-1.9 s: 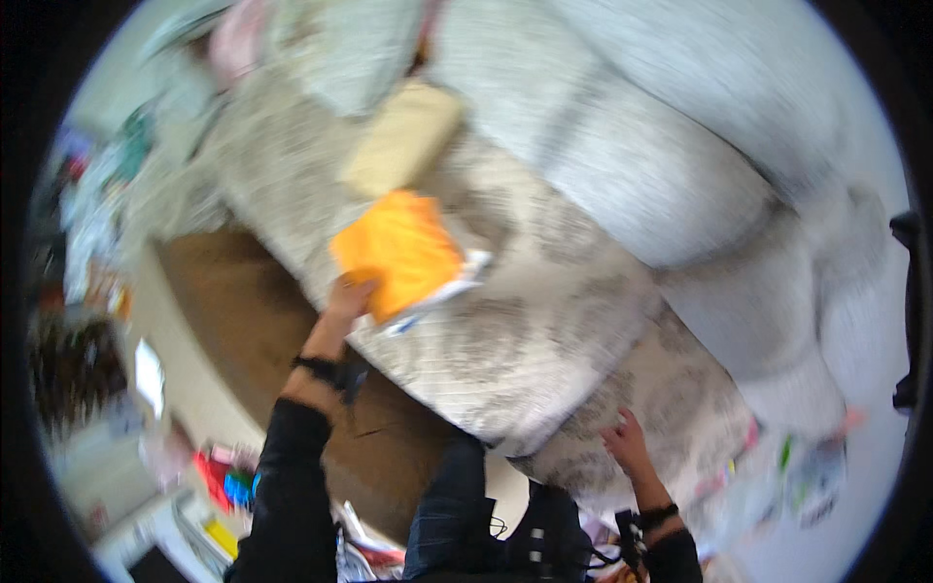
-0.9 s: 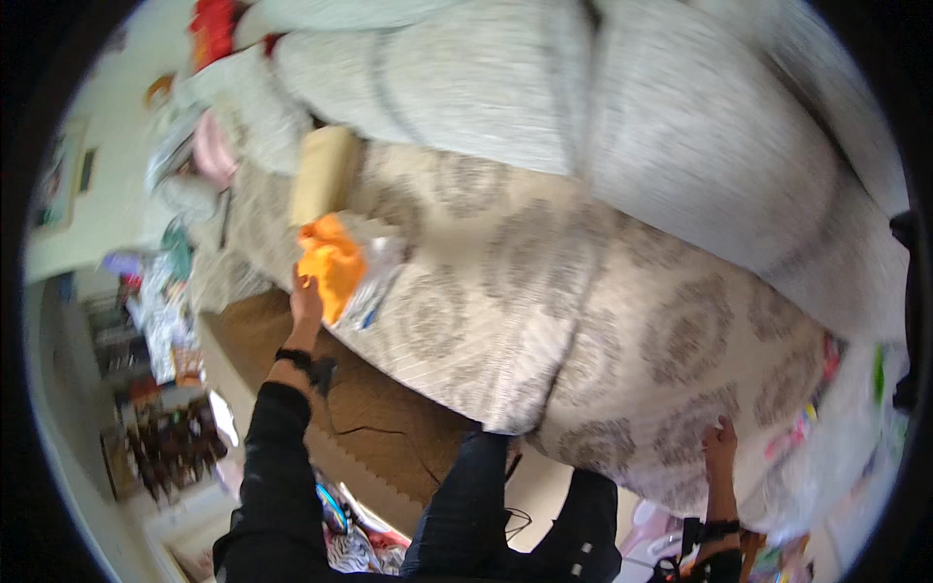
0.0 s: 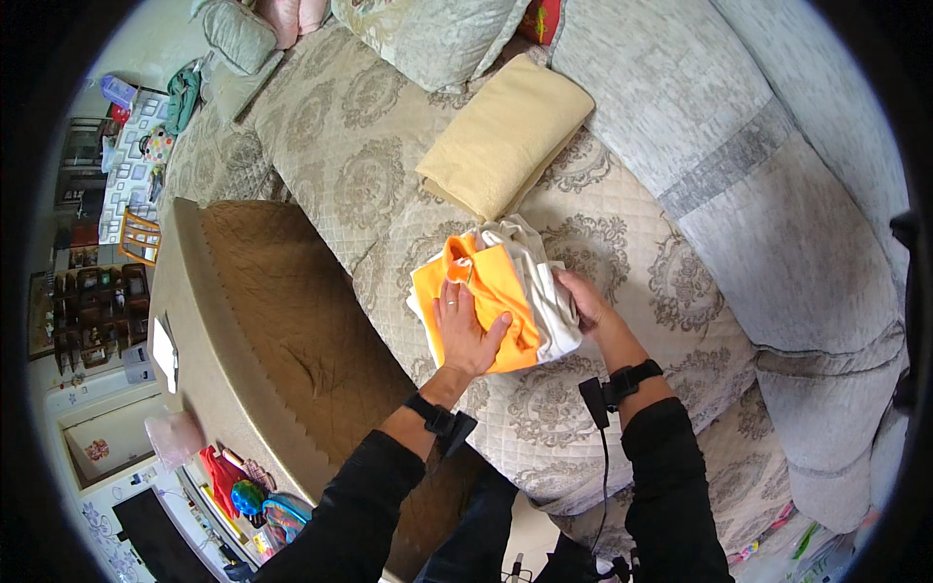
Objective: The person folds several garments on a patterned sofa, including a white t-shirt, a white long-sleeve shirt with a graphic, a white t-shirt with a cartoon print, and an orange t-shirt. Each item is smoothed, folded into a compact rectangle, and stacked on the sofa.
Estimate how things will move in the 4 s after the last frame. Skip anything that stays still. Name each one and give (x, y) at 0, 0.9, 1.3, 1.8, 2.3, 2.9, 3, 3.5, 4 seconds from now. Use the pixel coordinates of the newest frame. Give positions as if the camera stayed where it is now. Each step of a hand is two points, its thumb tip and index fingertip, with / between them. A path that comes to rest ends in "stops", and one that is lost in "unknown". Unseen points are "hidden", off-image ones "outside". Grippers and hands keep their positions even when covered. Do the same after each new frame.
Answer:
folded orange t-shirt: (475, 303) (508, 421) (769, 535) (775, 540) stops
stack of folded white shirts: (536, 291) (535, 429) (744, 556) (760, 526) (759, 536) stops
stack of folded beige clothes: (504, 138) (504, 138) (504, 138) (504, 138) (504, 138) (504, 140) (504, 139) (515, 133) outside
left hand: (507, 319)/(464, 284) (495, 429)/(499, 392) (755, 559)/(785, 526) (753, 557)/(769, 549) (753, 520)/(770, 495) (449, 171)/(465, 182) (456, 164)/(469, 166) (465, 163)/(453, 156) outside/(746, 535)
right hand: (547, 270)/(535, 279) (558, 383)/(531, 373) (749, 512)/(743, 495) (739, 551)/(737, 536) (717, 567)/(710, 555) (662, 568)/(654, 562) (657, 570)/(655, 561) (673, 547)/(667, 544) (700, 540)/(686, 519)

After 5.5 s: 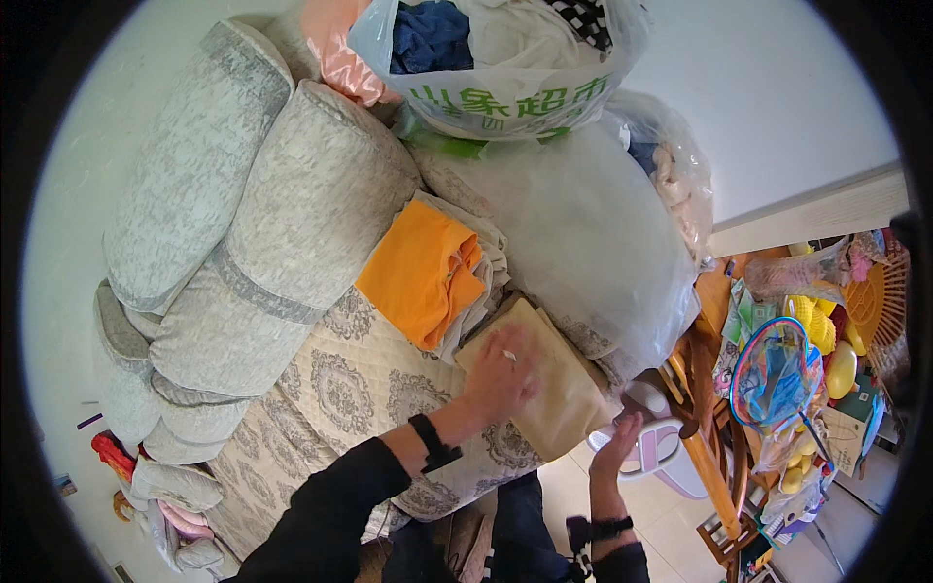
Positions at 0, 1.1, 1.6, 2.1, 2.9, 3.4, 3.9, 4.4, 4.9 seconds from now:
left hand: (537, 378)/(536, 339) (402, 528)/(401, 520) (375, 540)/(379, 542) (437, 543)/(433, 539) outside outside outside outside outside
right hand: (613, 416)/(617, 401) (556, 478)/(560, 476) outside outside outside outside outside outside outside

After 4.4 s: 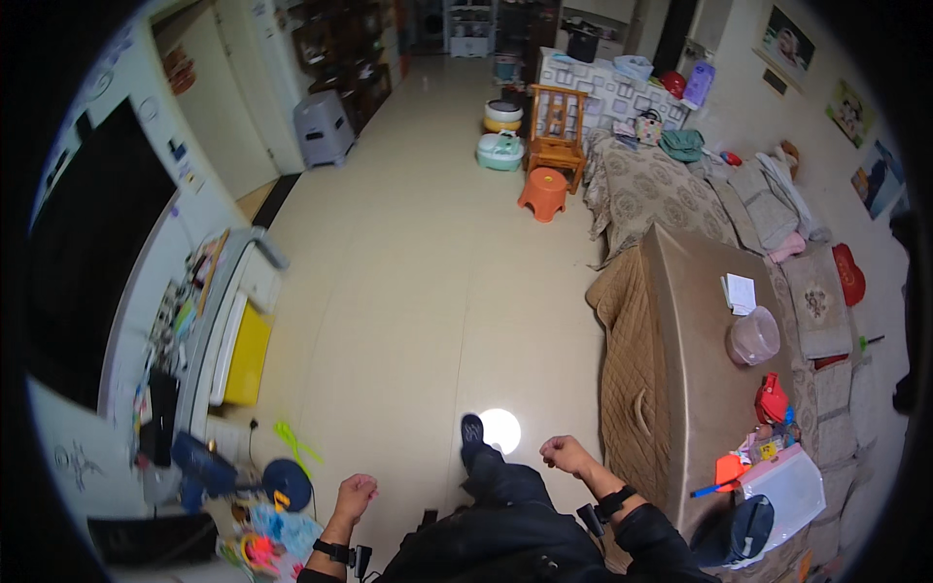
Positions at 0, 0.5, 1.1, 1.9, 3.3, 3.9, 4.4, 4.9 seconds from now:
left hand: (371, 485)/(374, 487) (345, 387)/(340, 386) (365, 160)/(364, 164) (406, 89)/(406, 91) (508, 49)/(509, 49) (542, 44)/(541, 46) (534, 45)/(533, 47) (525, 42)/(525, 43)
right hand: (541, 452)/(539, 454) (464, 251)/(468, 259) (462, 139)/(466, 141) (481, 76)/(481, 77) (607, 26)/(609, 25) (634, 23)/(636, 23) (622, 32)/(623, 32) (560, 46)/(560, 47)

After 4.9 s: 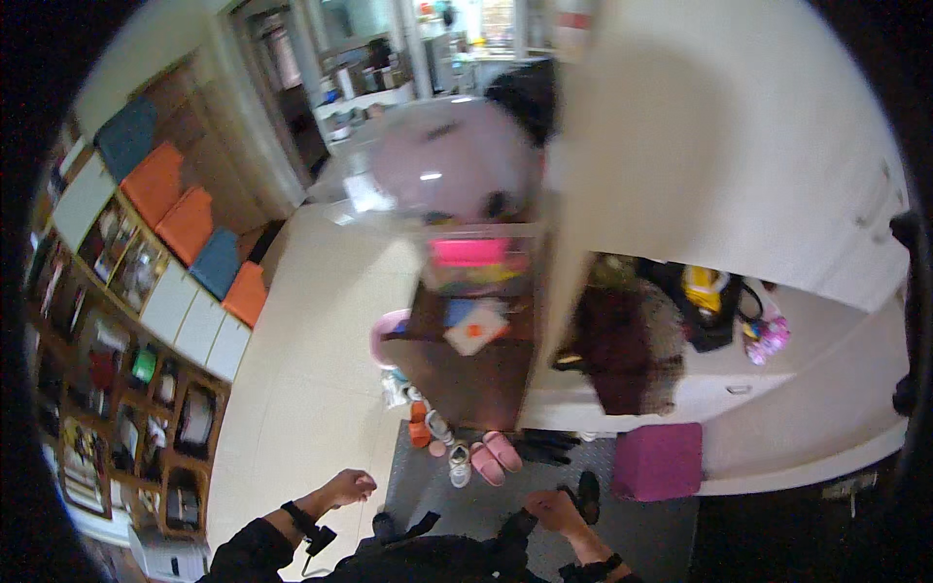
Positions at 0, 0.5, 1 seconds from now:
left hand: (371, 488)/(372, 490) (271, 475)/(273, 478) (230, 415)/(234, 426)
right hand: (529, 507)/(529, 503) (340, 437)/(349, 439) (286, 326)/(293, 329)

